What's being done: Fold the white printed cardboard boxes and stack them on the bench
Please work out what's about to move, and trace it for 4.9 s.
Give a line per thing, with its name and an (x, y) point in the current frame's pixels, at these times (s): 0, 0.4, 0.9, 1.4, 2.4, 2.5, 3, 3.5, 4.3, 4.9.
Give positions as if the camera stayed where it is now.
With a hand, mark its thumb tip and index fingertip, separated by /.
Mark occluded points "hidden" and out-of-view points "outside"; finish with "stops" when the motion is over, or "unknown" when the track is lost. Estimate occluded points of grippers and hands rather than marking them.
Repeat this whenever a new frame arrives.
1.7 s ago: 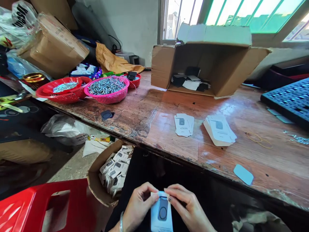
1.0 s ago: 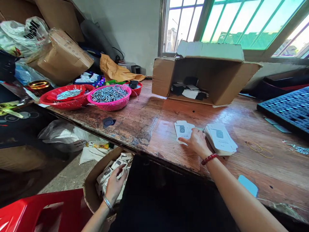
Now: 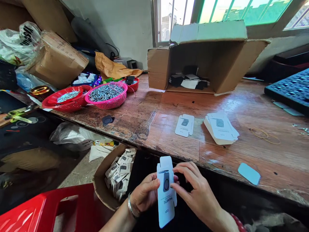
white printed cardboard box: (166, 191) (169, 203) (168, 191) (168, 197) (169, 214) (169, 214) (169, 217) (167, 220) hidden hidden
white printed cardboard box: (184, 125) (184, 125) (184, 125) (184, 125) (184, 125) (184, 125) (184, 125) (184, 125) (183, 127) (161, 180)
left hand: (162, 183)/(174, 176) (170, 198)/(175, 193) (168, 182)/(166, 182) (166, 193)/(161, 177) (167, 200)/(168, 197) (167, 198)/(168, 198) (168, 200)/(170, 200) (168, 208)/(167, 206) (123, 158)/(120, 157) (150, 162)/(175, 172)
right hand: (173, 182)/(173, 176) (172, 193)/(178, 197) (170, 187)/(171, 199) (176, 190)/(174, 181) (171, 202)/(171, 205) (170, 199)/(171, 204) (171, 196)/(169, 202) (172, 208)/(170, 208) (174, 142)/(179, 130) (165, 208)/(162, 193)

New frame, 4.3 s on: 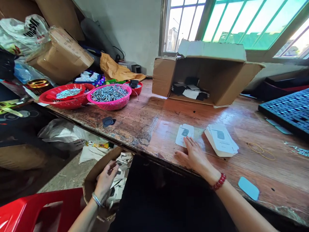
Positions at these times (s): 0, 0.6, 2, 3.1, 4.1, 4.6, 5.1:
white printed cardboard box: (185, 135) (164, 190) (170, 210) outside outside (132, 176) hidden
left hand: (122, 163)/(118, 162) (153, 169)/(177, 182) (170, 197)/(159, 181) (171, 218)/(168, 210) (168, 229)/(167, 223) (129, 166)/(124, 167) unknown
right hand: (176, 150)/(182, 138) (167, 222)/(165, 204) (176, 200)/(173, 197) (175, 216)/(173, 219) (174, 229)/(164, 221) (201, 173)/(194, 163) (215, 137)/(227, 126)

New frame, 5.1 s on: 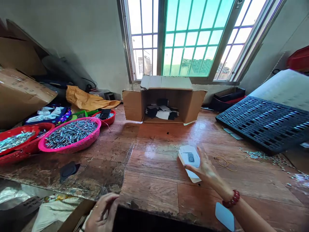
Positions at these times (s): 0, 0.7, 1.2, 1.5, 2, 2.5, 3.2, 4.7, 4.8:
small stack of flat white box blanks: hidden (193, 157) (195, 157) (173, 160) (163, 169) (164, 172) stops
white printed cardboard box: hidden hidden hidden hidden hidden (166, 171) (162, 200) (154, 216) (156, 226)
right hand: (186, 162)/(194, 147) (194, 165)/(195, 147) (195, 163)/(198, 147) (173, 170)/(178, 152) (165, 171)/(166, 164) (165, 167)/(161, 160) (161, 184)/(169, 185) (157, 207)/(154, 214) (158, 215)/(155, 226)

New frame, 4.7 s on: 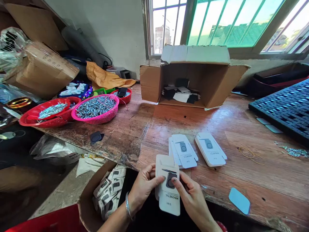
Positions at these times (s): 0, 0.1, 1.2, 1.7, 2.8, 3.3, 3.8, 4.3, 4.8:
white printed cardboard box: (168, 184) (169, 192) (169, 216) (173, 229) outside (125, 195) hidden hidden hidden
white printed cardboard box: (184, 150) (184, 150) (184, 150) (184, 150) (184, 150) (183, 150) (184, 150) (163, 191) (163, 207)
left hand: (166, 179)/(166, 169) (167, 190)/(161, 170) unknown
right hand: (171, 179)/(167, 183) (171, 184)/(167, 191) (178, 209)/(174, 218) (180, 215)/(176, 216) (179, 227)/(171, 220) (182, 164)/(180, 157) (184, 149)/(186, 139) (172, 184)/(166, 171) (167, 201)/(174, 202)

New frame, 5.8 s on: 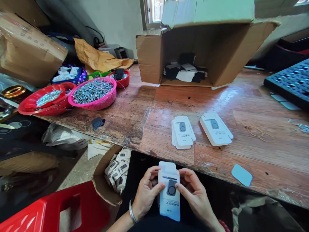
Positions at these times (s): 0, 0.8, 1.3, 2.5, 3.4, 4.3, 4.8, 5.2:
white printed cardboard box: (169, 191) (169, 201) (169, 202) (168, 204) (122, 171) hidden hidden hidden
white printed cardboard box: (184, 131) (184, 131) (184, 131) (184, 131) (183, 131) (168, 170) (167, 191) (162, 172)
left hand: (167, 184)/(160, 170) (166, 187)/(163, 181) (166, 183)/(166, 185) (165, 191)/(164, 189) (123, 161)/(120, 160) (162, 168)/(174, 161) (167, 193)/(180, 183) (160, 173)/(166, 174)
right hand: (177, 183)/(176, 172) (175, 183)/(171, 185) (169, 184)/(169, 188) (173, 193)/(172, 190) (179, 143)/(181, 133) (176, 165)/(179, 156) (169, 179)/(176, 183) (168, 172)/(171, 164)

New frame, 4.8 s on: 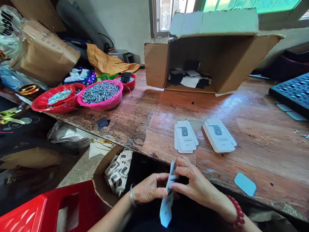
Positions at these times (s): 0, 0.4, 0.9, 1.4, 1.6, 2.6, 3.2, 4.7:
white printed cardboard box: (168, 194) (164, 175) (169, 192) (170, 201) (171, 201) (170, 206) (170, 206) hidden
white printed cardboard box: (186, 135) (186, 135) (186, 135) (186, 135) (186, 135) (186, 135) (186, 135) (169, 163)
left hand: (169, 195)/(181, 187) (162, 175)/(167, 177) (166, 185)/(155, 168) (166, 192)/(166, 191) (167, 190)/(165, 184) (168, 193)/(170, 194) (168, 199)/(168, 196) (158, 160)/(172, 160)
right hand: (170, 182)/(177, 186) (170, 175)/(173, 167) (174, 185)/(174, 176) (177, 188)/(175, 196) (176, 187)/(174, 181) (174, 191)/(172, 196) (174, 197)/(170, 196) (177, 160)/(182, 160)

